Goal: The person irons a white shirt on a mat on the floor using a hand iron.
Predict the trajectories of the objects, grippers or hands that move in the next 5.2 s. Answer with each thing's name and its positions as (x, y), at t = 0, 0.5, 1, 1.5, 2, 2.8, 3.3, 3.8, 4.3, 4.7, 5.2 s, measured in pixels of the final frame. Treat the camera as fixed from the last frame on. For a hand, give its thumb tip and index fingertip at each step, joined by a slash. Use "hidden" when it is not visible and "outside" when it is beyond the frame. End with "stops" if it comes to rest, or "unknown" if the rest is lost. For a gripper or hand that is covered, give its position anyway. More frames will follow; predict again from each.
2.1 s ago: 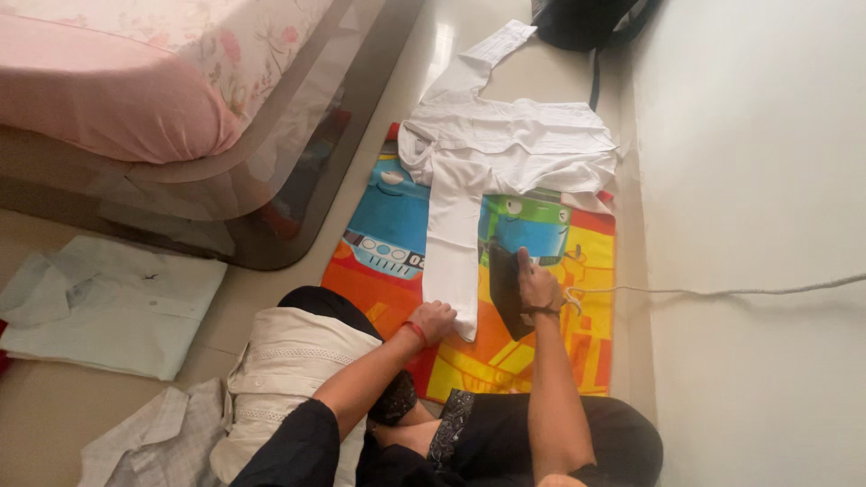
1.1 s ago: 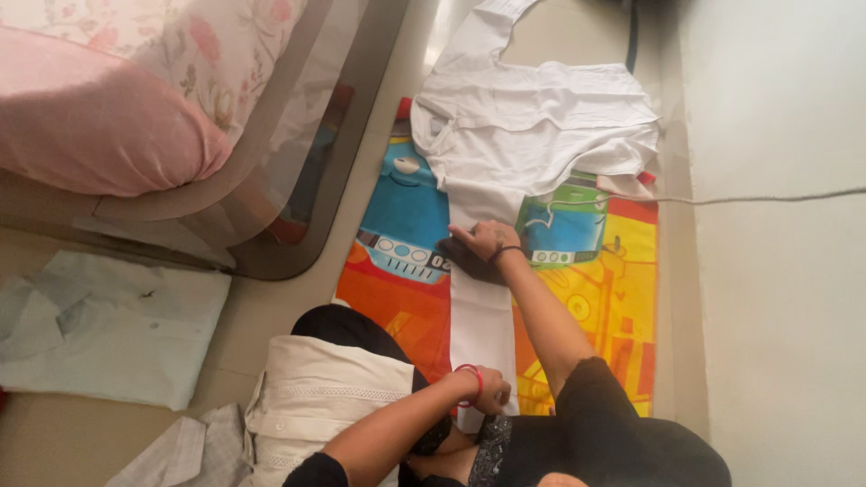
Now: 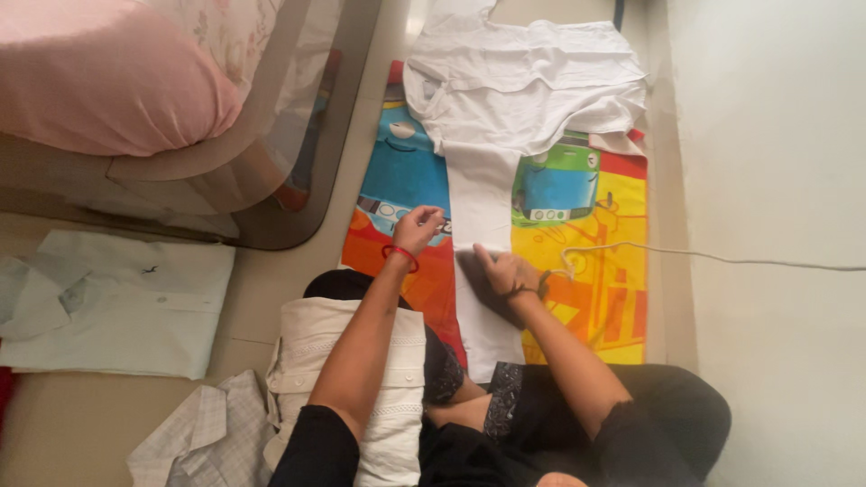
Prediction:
black hand iron: (490, 284) (473, 207) (477, 285) (477, 272) (477, 213) (484, 264) (473, 239) (512, 291) (539, 256) (544, 256) (505, 260)
left hand: (439, 212)/(441, 212) (433, 207)/(437, 208) (434, 209)/(437, 210) (440, 211)/(444, 213) (438, 215)/(431, 209) (443, 221)/(437, 215) (432, 226)/(428, 216) (454, 264)/(453, 267) (469, 313)/(467, 320) (487, 342)/(477, 309) (514, 353)/(509, 344)
right hand: (476, 249)/(493, 264) (463, 161)/(484, 181) (456, 258)/(467, 268) (464, 235)/(479, 254) (473, 161)/(485, 194) (482, 216)/(487, 250) (461, 190)/(474, 216) (501, 244)/(513, 267) (572, 212)/(552, 243) (553, 216)/(552, 231) (498, 229)/(505, 233)

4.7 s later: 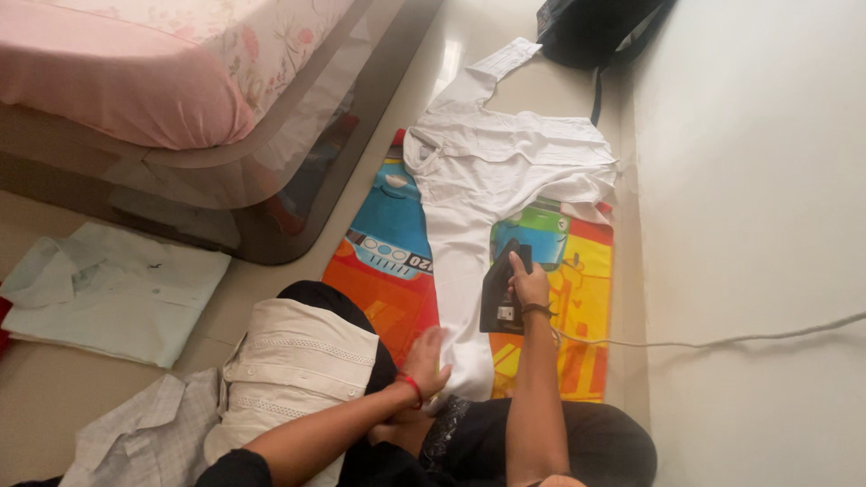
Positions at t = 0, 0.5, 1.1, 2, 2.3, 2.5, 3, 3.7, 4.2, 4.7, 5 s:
black hand iron: (505, 288) (472, 290) (488, 251) (464, 253) (470, 249) (449, 238) (463, 286) (549, 240) (550, 264) stops
white long-sleeved shirt: (484, 173) (487, 173) (490, 161) (491, 164) (487, 167) (487, 167) (487, 167) (491, 157) stops
left hand: (448, 365)/(442, 332) (476, 383)/(473, 375) (486, 387)/(483, 387) (485, 387)/(494, 348) (485, 388)/(498, 345) (495, 380)/(495, 341) (469, 398)/(493, 379) (466, 343)/(475, 339) (438, 258)/(441, 255) (422, 243)/(422, 247) (426, 218)/(424, 224)
right hand: (513, 252)/(514, 267) (467, 262)/(475, 267) (489, 218)/(496, 232) (463, 217)/(478, 228) (472, 214)/(488, 225) (445, 208)/(459, 219) (449, 258)/(460, 264) (544, 259)/(555, 246) (538, 281)/(560, 271) (491, 293)/(507, 300) (435, 370)/(458, 368)

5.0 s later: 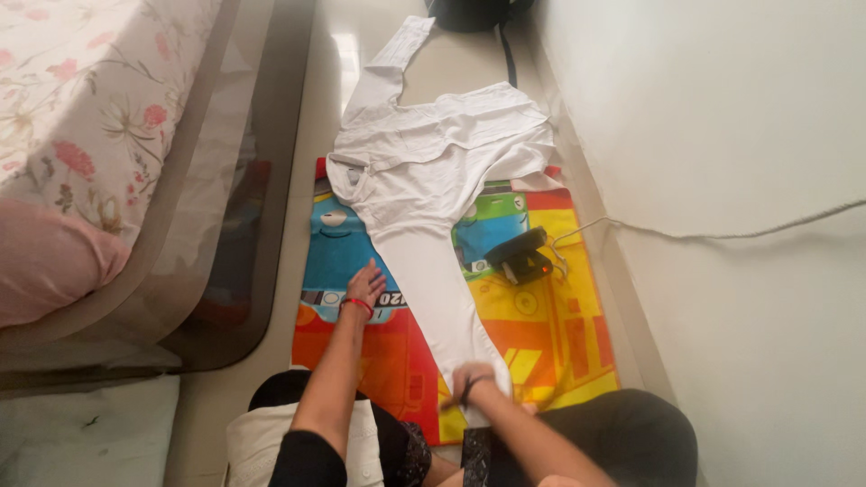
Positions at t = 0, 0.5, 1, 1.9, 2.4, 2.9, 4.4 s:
white long-sleeved shirt: (419, 165) (421, 155) (385, 144) (414, 162) (314, 130) (396, 141) (373, 163)
left hand: (372, 255)/(374, 259) (377, 204)/(370, 204) (251, 89)/(257, 81) (434, 158)/(425, 152) (264, 40)/(248, 49) (427, 211)/(419, 201) (421, 369)/(400, 353)
right hand: (443, 412)/(466, 396) (470, 413)/(469, 406) (443, 332)/(440, 307) (439, 380)/(441, 355) (431, 316)/(422, 304) (449, 335)/(452, 331) (506, 263)/(528, 246)

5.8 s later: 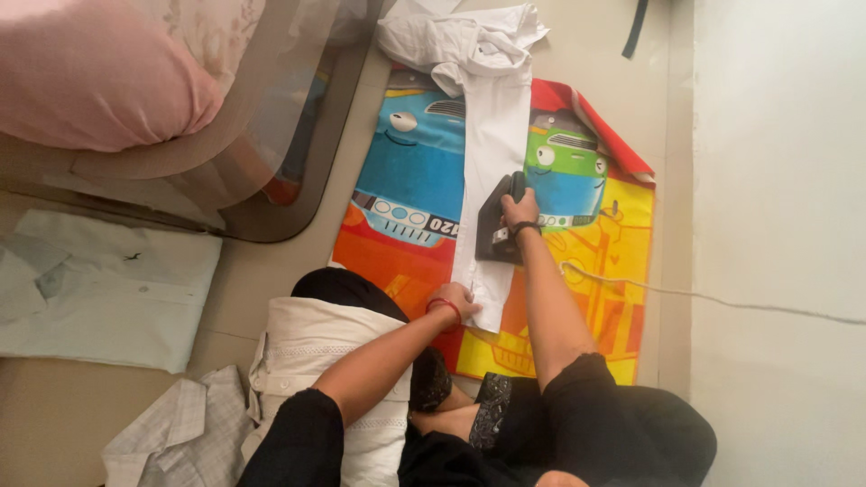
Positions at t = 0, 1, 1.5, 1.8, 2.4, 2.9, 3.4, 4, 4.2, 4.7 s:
black hand iron: (502, 221) (496, 215) (499, 200) (489, 239) (492, 223) (486, 219) (488, 251) (497, 234) (491, 243) (498, 231)
left hand: (480, 309)/(469, 305) (464, 249)/(448, 247) (450, 229)/(448, 230) (452, 232)/(451, 230) (454, 215)/(454, 211) (446, 208)/(446, 205) (448, 214)/(447, 211) (465, 186)/(462, 186) (474, 163)/(468, 164) (470, 171)/(462, 175)
right hand: (506, 197)/(519, 191) (500, 192)/(510, 193) (503, 174)/(506, 176) (492, 215)/(496, 216) (496, 199)/(508, 200) (490, 196)/(499, 197) (488, 230)/(495, 225) (498, 213)/(504, 211) (491, 229)/(495, 223) (499, 210)/(505, 212)

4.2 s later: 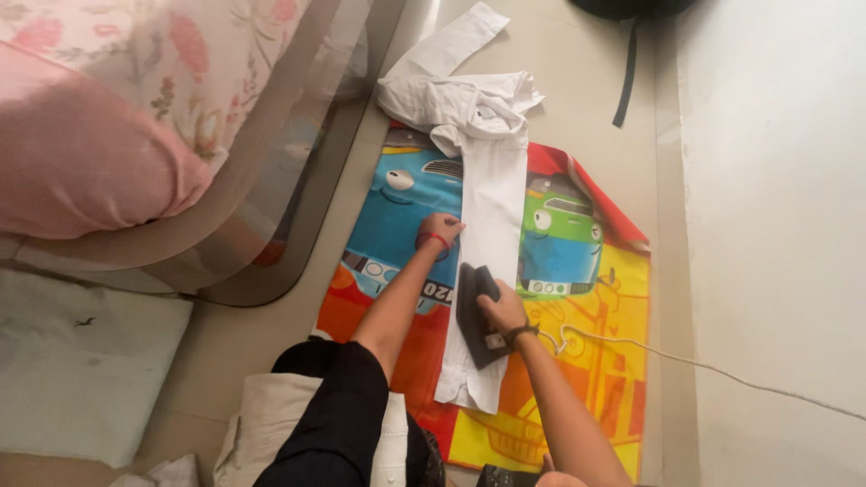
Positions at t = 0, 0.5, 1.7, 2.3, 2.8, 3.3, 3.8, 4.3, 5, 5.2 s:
black hand iron: (482, 315) (489, 303) (489, 289) (487, 279) (486, 275) (482, 247) (480, 229) (486, 238) (487, 247) (487, 219)
left hand: (465, 224)/(459, 223) (460, 231)/(451, 233) (461, 263)/(456, 258) (454, 259)/(448, 259) (459, 262)/(449, 257) (453, 262)/(446, 262) (452, 262)/(446, 262) (441, 238)/(436, 238) (461, 297)/(459, 293) (467, 300)/(461, 297)
right hand: (482, 300)/(486, 292) (492, 281)/(497, 281) (490, 265)/(496, 266) (489, 257)/(493, 257) (487, 252)/(492, 253) (484, 223)/(490, 227) (482, 203)/(485, 208) (490, 212)/(491, 216) (486, 218)/(498, 223) (487, 194)/(494, 199)

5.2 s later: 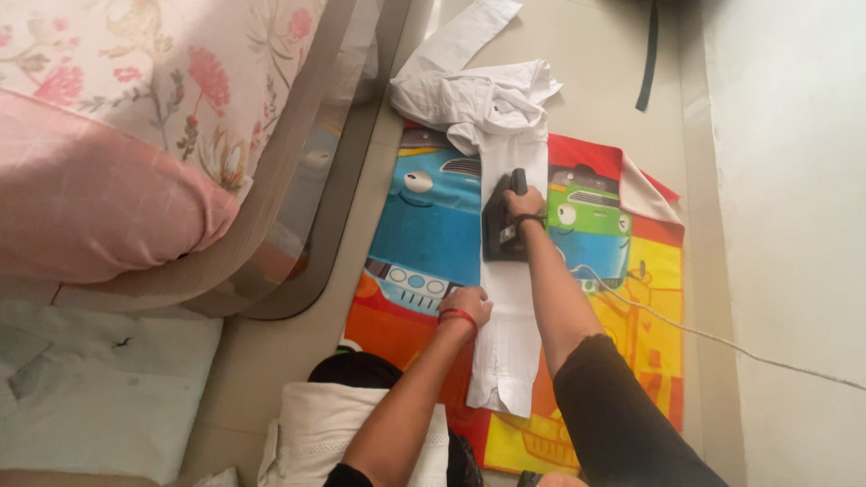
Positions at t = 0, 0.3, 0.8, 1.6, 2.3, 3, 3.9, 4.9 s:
black hand iron: (506, 218) (514, 199) (506, 219) (508, 266) (518, 269) (534, 175) (533, 179) (513, 188)
left hand: (490, 303)/(484, 299) (486, 300)/(482, 300) (479, 281)/(475, 286) (465, 264)/(461, 263) (479, 256)/(474, 250) (516, 317)/(522, 285) (514, 325)/(527, 293) (519, 325)/(529, 293)
right hand: (506, 193)/(512, 196) (517, 174)/(518, 180) (504, 192)/(514, 193) (496, 249)/(501, 244) (513, 249)/(518, 246) (537, 148)/(541, 156) (531, 153)/(534, 159) (510, 165)/(513, 170)

